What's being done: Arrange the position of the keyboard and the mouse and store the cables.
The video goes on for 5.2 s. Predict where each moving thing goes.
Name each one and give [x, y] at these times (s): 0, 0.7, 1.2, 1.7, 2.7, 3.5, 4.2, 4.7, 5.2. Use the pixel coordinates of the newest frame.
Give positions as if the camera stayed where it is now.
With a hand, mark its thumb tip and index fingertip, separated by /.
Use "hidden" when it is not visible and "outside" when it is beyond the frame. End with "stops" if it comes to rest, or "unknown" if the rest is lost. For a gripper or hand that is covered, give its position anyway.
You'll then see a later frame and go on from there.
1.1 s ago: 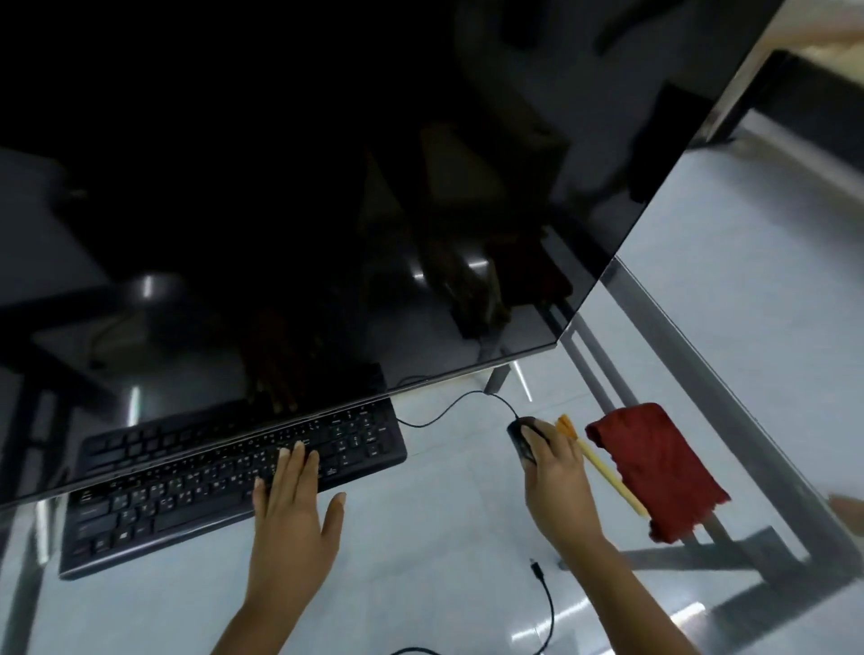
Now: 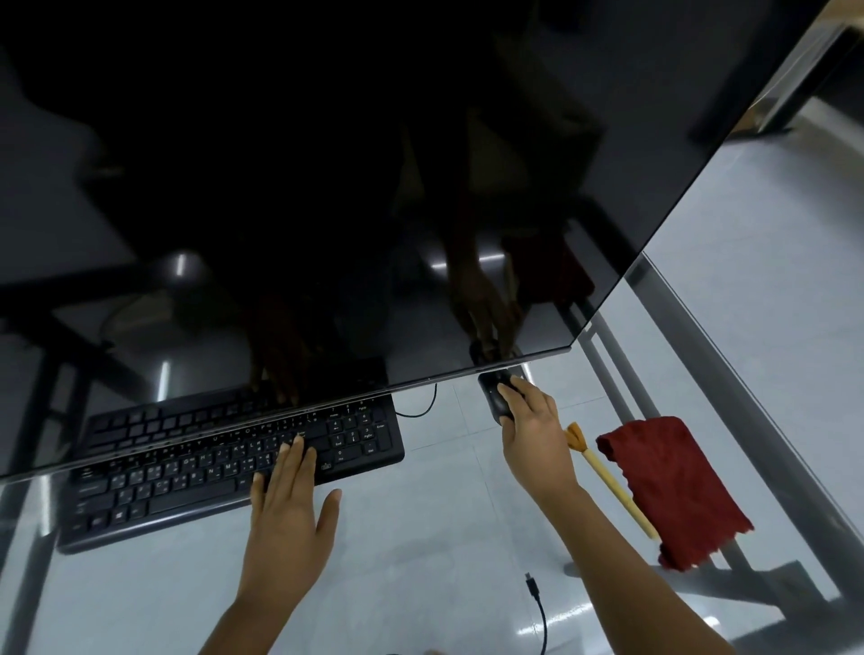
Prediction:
black USB cable: [543, 621] [543, 621] outside [371, 585] outside outside outside outside outside
left hand: [336, 491]/[311, 451] outside/[48, 649] outside outside unknown
right hand: [507, 417]/[504, 387] [243, 584]/[223, 554] outside outside unknown

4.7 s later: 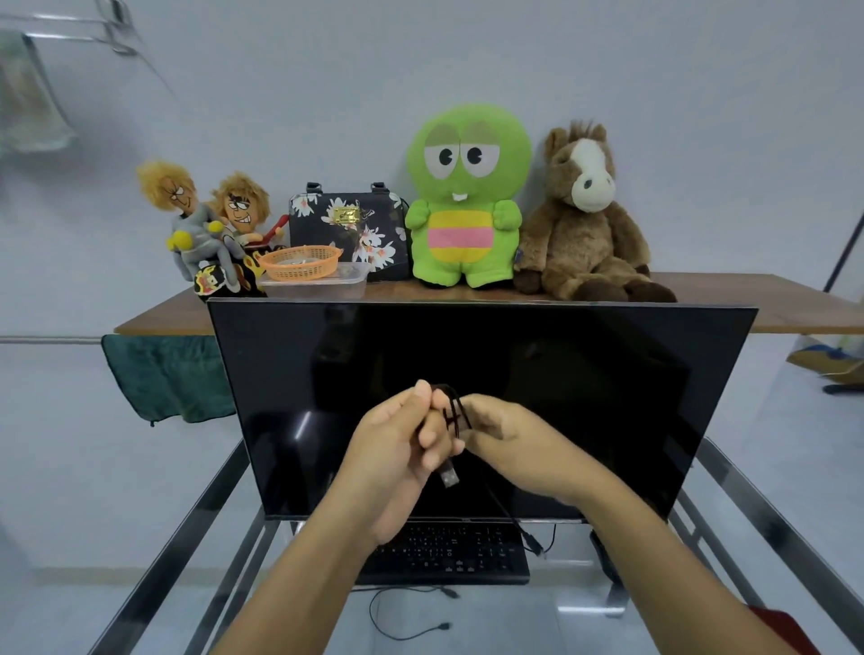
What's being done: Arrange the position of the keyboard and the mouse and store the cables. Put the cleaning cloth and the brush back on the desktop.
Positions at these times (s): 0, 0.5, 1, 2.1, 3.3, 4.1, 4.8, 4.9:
black USB cable: [454, 421] [425, 482] [438, 433] [583, 554] [567, 528] [608, 528] stops
yellow-handled brush: [691, 623] [691, 623] [691, 623] [691, 623] [691, 623] outside [816, 577] [862, 532]
red cleaning cloth: [786, 632] [786, 632] [786, 632] [786, 632] [786, 632] outside outside outside
left hand: [426, 381]/[450, 406] [442, 415]/[452, 460] [405, 386]/[426, 429] [566, 563]/[577, 558] [564, 560]/[543, 530] [712, 615]/[702, 625] [801, 539]/[803, 563] [846, 495]/[850, 522]
right hand: [460, 434]/[435, 422] [430, 450]/[439, 458] [459, 406]/[428, 431] [589, 563]/[592, 567] [570, 577]/[565, 546] [794, 647]/[816, 654] outside outside

